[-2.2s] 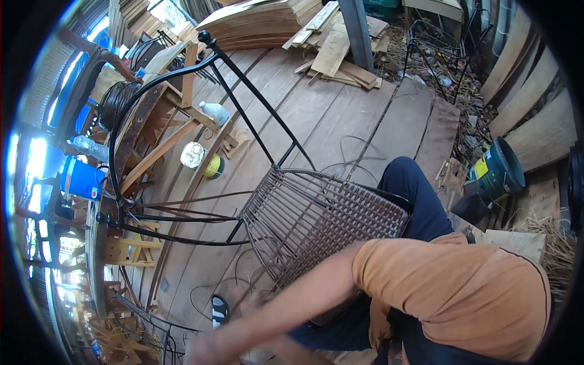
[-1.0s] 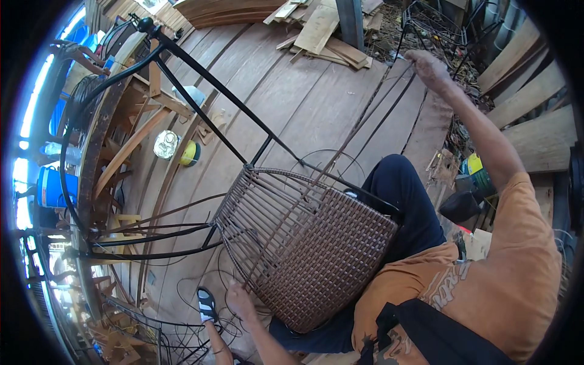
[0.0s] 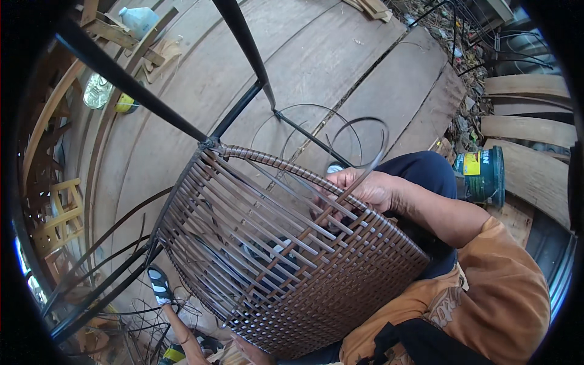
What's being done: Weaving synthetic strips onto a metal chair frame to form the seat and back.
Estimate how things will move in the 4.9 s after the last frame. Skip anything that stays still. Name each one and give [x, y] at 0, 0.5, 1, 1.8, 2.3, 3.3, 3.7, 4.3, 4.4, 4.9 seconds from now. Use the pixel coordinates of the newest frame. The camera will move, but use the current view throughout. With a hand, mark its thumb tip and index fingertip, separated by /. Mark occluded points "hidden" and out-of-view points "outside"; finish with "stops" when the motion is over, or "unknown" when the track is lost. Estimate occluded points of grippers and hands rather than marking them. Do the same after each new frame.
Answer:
metal chair with half-woven seat: [242, 219] [249, 218] [239, 209] [250, 168] [193, 222] [151, 294] [149, 274] [151, 268] [153, 268] [156, 294]
long brown weaving strip: [351, 190] [356, 183] [329, 182] [370, 162] [295, 258] [196, 283] [210, 294] [216, 298] [217, 299] [200, 276]
left hand: [234, 331]/[231, 324] [268, 339]/[263, 331] [263, 336]/[263, 328] [226, 318]/[232, 311] [195, 332]/[176, 327] [220, 337]/[179, 322] [230, 340]/[179, 314] [231, 342]/[191, 324] [231, 341]/[192, 323] [216, 343]/[181, 327]
right hand: [329, 201]/[317, 195] [375, 168]/[356, 184] [339, 172]/[338, 195] [378, 172]/[366, 186] [283, 284]/[286, 281] [207, 334]/[214, 327] [221, 333]/[223, 326] [238, 337]/[242, 327] [241, 337]/[244, 327] [221, 318]/[233, 309]

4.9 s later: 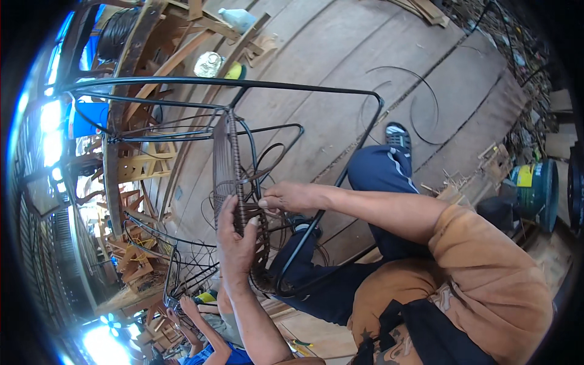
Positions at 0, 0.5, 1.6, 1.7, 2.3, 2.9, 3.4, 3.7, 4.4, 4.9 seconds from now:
long brown weaving strip: [260, 173] [246, 172] [259, 172] [260, 172] [260, 176] [262, 174] [274, 171] [289, 201] [255, 188] [250, 207]
left hand: [248, 221]/[232, 198] [247, 221]/[232, 201] [288, 303]/[289, 289] [288, 298]/[288, 285] [271, 201]/[275, 196] [271, 196]/[274, 195] [271, 197]/[256, 200] [277, 201]/[260, 198] [276, 198]/[276, 195] [282, 202]/[273, 197]
right hand: [261, 204]/[272, 209] [260, 203]/[271, 204] [274, 199]/[285, 196] [274, 198]/[286, 195] [275, 197]/[283, 195] [282, 200]/[288, 194] [276, 163]/[271, 154] [323, 223]/[327, 220] [308, 154]/[307, 130] [271, 198]/[267, 194]

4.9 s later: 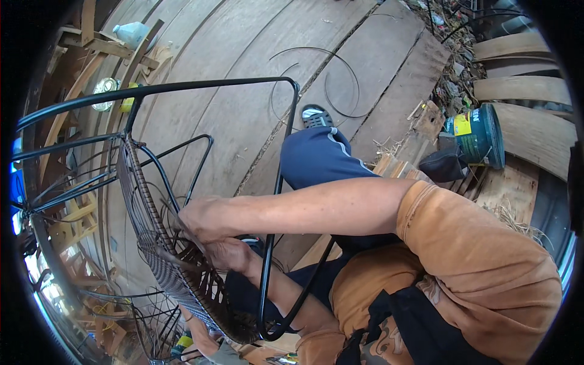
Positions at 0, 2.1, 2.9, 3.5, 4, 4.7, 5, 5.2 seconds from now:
metal chair with half-woven seat: [146, 208] [145, 206] [155, 181] [150, 204] [132, 279] [145, 263] [155, 217] [161, 195]
long brown weaving strip: [178, 246] [129, 277] [119, 275] [119, 273] [246, 147] [253, 98] [220, 68] [207, 41]
left hand: [211, 227]/[200, 224] [96, 303]/[80, 292] [143, 257]/[164, 256] [144, 263]/[159, 263] [173, 224]/[177, 218] [185, 207]/[192, 203] [174, 135]/[194, 137] [161, 115]/[181, 112]
right hand: [195, 231]/[190, 227] [108, 238]/[123, 290] [184, 289]/[155, 248] [173, 249]/[176, 249] [201, 225]/[202, 214] [222, 207]/[211, 180] [223, 150]/[215, 126] [218, 115]/[213, 100]

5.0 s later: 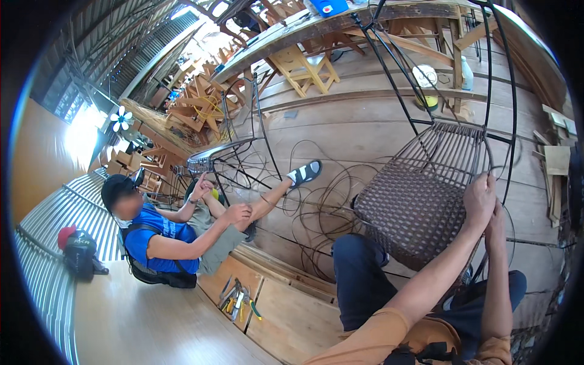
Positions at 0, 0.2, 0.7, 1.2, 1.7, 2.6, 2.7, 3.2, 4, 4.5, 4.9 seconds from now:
metal chair with half-woven seat: [438, 169] [439, 168] [461, 165] [481, 170] [464, 170] [404, 113] [406, 120] [322, 164] stops
long brown weaving strip: [493, 172] [504, 154] [533, 165] [542, 183] [404, 181] stops
long brown weaving strip: hidden hidden hidden hidden hidden hidden hidden [242, 170] [242, 170] [232, 168] [229, 163]
left hand: [491, 174]/[487, 183] [495, 162]/[493, 170] [419, 205]/[404, 191] [443, 218]/[429, 198] [439, 217]/[422, 197] [400, 219]/[399, 219] [395, 225]/[394, 224] [355, 220]/[360, 216] [233, 191]/[233, 189] [234, 168]/[234, 162] [208, 185]/[208, 183]
right hand: [484, 202]/[486, 191] [492, 190]/[492, 182] [526, 181]/[526, 173] [532, 196]/[535, 188] [518, 194]/[522, 182] [442, 188]/[441, 188] [436, 203]/[433, 203] [404, 213]/[407, 212] [271, 179]/[272, 175] [240, 186]/[241, 187] [223, 171]/[229, 171]

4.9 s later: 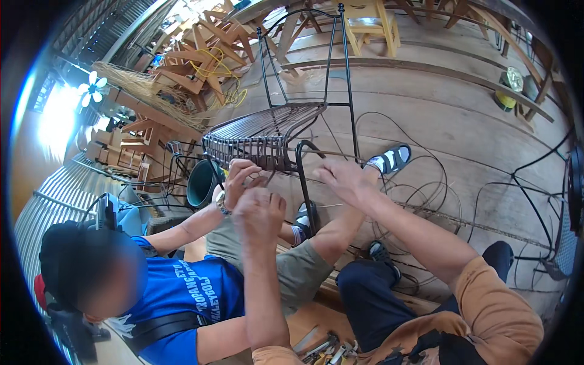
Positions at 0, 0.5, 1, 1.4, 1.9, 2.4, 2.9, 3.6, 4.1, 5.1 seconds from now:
long brown weaving strip: [315, 153] [278, 164] [283, 170] [280, 169] [276, 174] [301, 157] [325, 170] [348, 180] [340, 186] [343, 189]
left hand: [273, 202]/[273, 198] [263, 176]/[263, 173] [270, 170]/[270, 168] [265, 162]/[262, 165] [261, 168]/[261, 169] [276, 158]/[273, 159] [279, 172]/[276, 168] [282, 179]/[273, 166] [204, 155]/[213, 165] [197, 147]/[199, 155]
right hand: [318, 176]/[326, 174] [302, 159]/[301, 157] [301, 155]/[302, 151] [297, 155]/[301, 155] [295, 156]/[296, 154] [297, 155]/[304, 159] [365, 178]/[371, 178] [409, 206]/[412, 206] [392, 196]/[396, 185] [394, 188]/[393, 194]

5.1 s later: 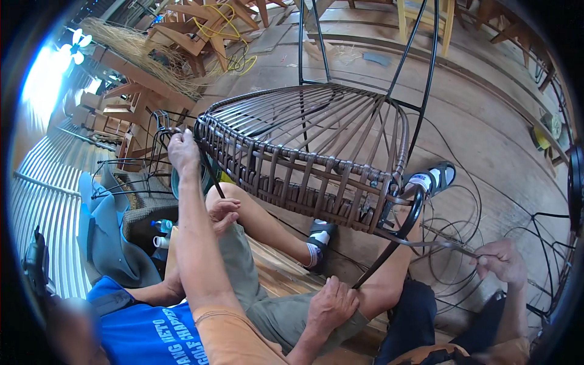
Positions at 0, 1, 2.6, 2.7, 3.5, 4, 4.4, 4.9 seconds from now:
long brown weaving strip: [424, 244] [392, 252] [376, 221] [368, 224] [325, 213] [376, 212] [375, 211] [386, 211]
left hand: [188, 129]/[190, 141] [158, 137]/[170, 141] [220, 147]/[215, 141] [233, 154]/[231, 143] [297, 200]/[293, 185] [350, 222]/[351, 203] [354, 216]/[350, 202] [361, 210]/[355, 198]
right hand: [485, 256]/[477, 259] [416, 267]/[417, 265] [388, 234]/[396, 212] [373, 232]/[379, 210] [346, 216]/[338, 207] [395, 217]/[385, 203] [396, 219]/[386, 206] [393, 233]/[399, 223]

